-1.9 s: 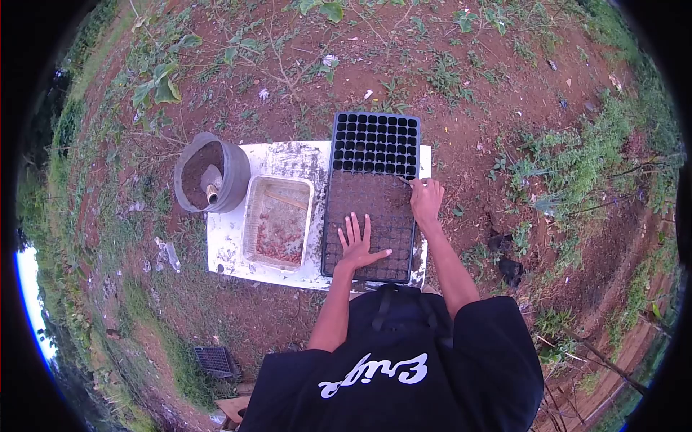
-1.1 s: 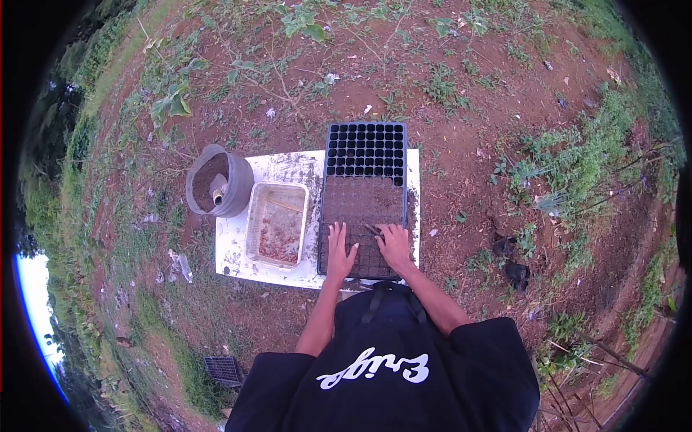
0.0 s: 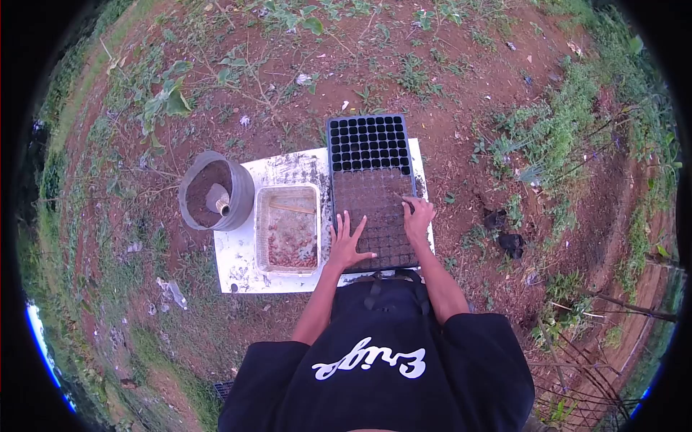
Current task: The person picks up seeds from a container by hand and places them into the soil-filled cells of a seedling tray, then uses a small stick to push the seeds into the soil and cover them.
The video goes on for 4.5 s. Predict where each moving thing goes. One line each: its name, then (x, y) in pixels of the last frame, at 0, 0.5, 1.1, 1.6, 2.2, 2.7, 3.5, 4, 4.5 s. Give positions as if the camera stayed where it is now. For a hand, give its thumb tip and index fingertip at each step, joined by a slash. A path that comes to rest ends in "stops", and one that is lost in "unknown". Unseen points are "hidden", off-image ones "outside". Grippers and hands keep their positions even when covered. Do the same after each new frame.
small brown wooden stick: (405, 203) (404, 187) (403, 177) (407, 172) (397, 171) (395, 170) (408, 184) (392, 184) (393, 182)
right hand: (405, 204)/(405, 198) (409, 190)/(408, 186) (411, 180)/(409, 176) (410, 176)/(410, 171) (403, 174)/(403, 172) (403, 173)/(403, 169) (404, 184)/(408, 181) (391, 192)/(395, 191) (392, 186)/(396, 187)

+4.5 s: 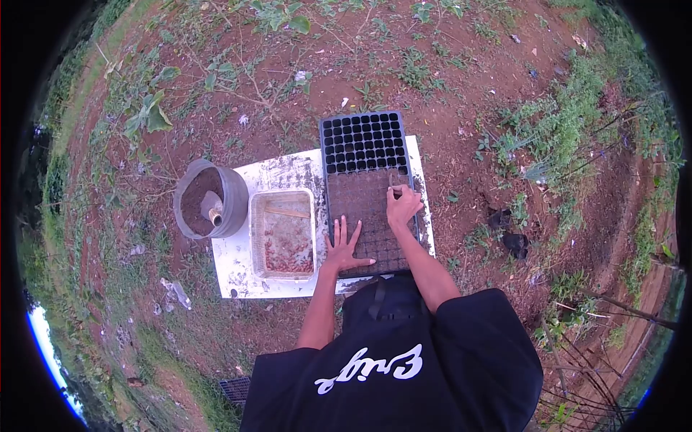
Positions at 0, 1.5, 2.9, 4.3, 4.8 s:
small brown wooden stick: (390, 186) (389, 186) (402, 181) (389, 221) (366, 226)
right hand: (389, 190)/(394, 191) (392, 193)/(395, 190) (411, 183)/(409, 180) (389, 220)/(390, 215) (372, 232)/(372, 227)

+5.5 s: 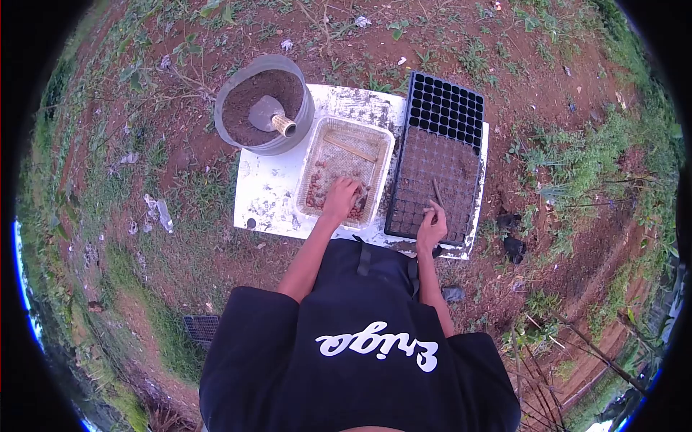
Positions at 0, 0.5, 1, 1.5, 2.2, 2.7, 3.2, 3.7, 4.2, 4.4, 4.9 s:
left hand: (356, 197)/(360, 185) (358, 208)/(360, 201) (371, 197)/(371, 195) (376, 197)/(377, 193) (372, 189)/(378, 179) (385, 200)/(381, 198) (386, 208)/(384, 205) (387, 214)/(385, 210) stops
right hand: (432, 209)/(431, 200) (422, 206)/(418, 198) (378, 202)/(378, 194) (390, 200)/(390, 196) (406, 200)/(406, 196) (393, 209)/(395, 204) (398, 207)/(402, 200) (427, 194)/(429, 186) (413, 194)/(411, 182) stops

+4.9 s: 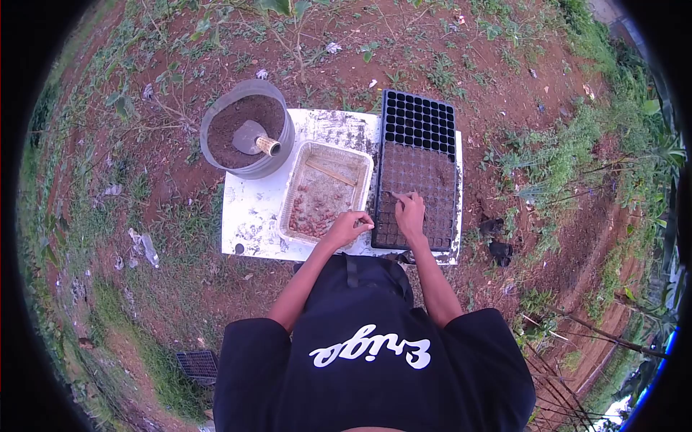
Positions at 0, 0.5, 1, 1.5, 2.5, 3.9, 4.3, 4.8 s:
left hand: (372, 227)/(370, 224) (371, 228)/(369, 225) (372, 228)/(370, 225) (377, 222)/(374, 218) (400, 220)/(391, 195) (416, 222)/(402, 197) unknown
right hand: (397, 203)/(392, 192) (396, 213)/(385, 196) (399, 212)/(391, 194) (392, 213)/(390, 203) (446, 212)/(445, 211) (449, 157)/(451, 156) (453, 156)/(456, 156) (453, 156)/(457, 150)

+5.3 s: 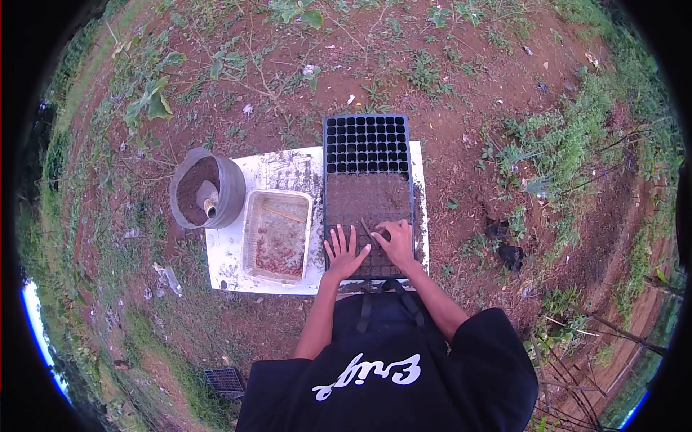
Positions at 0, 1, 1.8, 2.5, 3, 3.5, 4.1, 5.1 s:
small brown wooden stick: (370, 232) (392, 205) (392, 206) (393, 203) (390, 197) (391, 189) (398, 180) (408, 200)
right hand: (378, 233)/(382, 224) (402, 210)/(402, 206) (403, 210)/(402, 206) (403, 206)/(403, 204) (400, 201)/(401, 198) (401, 196)/(403, 194) (406, 189)/(407, 187) (420, 200)/(419, 196)

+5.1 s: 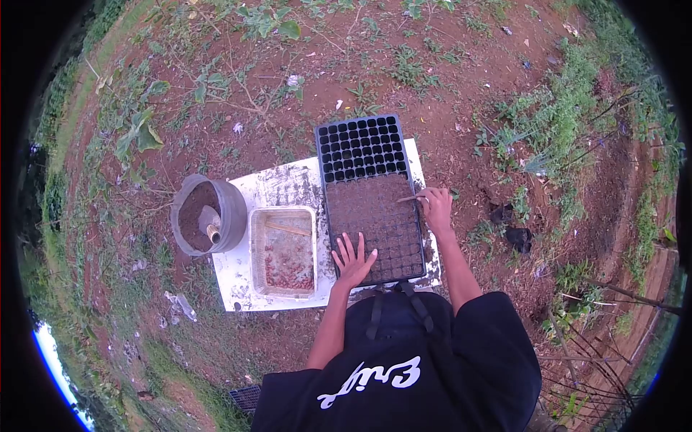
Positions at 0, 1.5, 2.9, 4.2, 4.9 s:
small brown wooden stick: (410, 199) (382, 191) (405, 182) (395, 188) (396, 186)
right hand: (422, 198)/(420, 193) (390, 197)/(392, 195) (406, 192)/(410, 193) (405, 193)/(406, 190) (406, 182)/(405, 180)

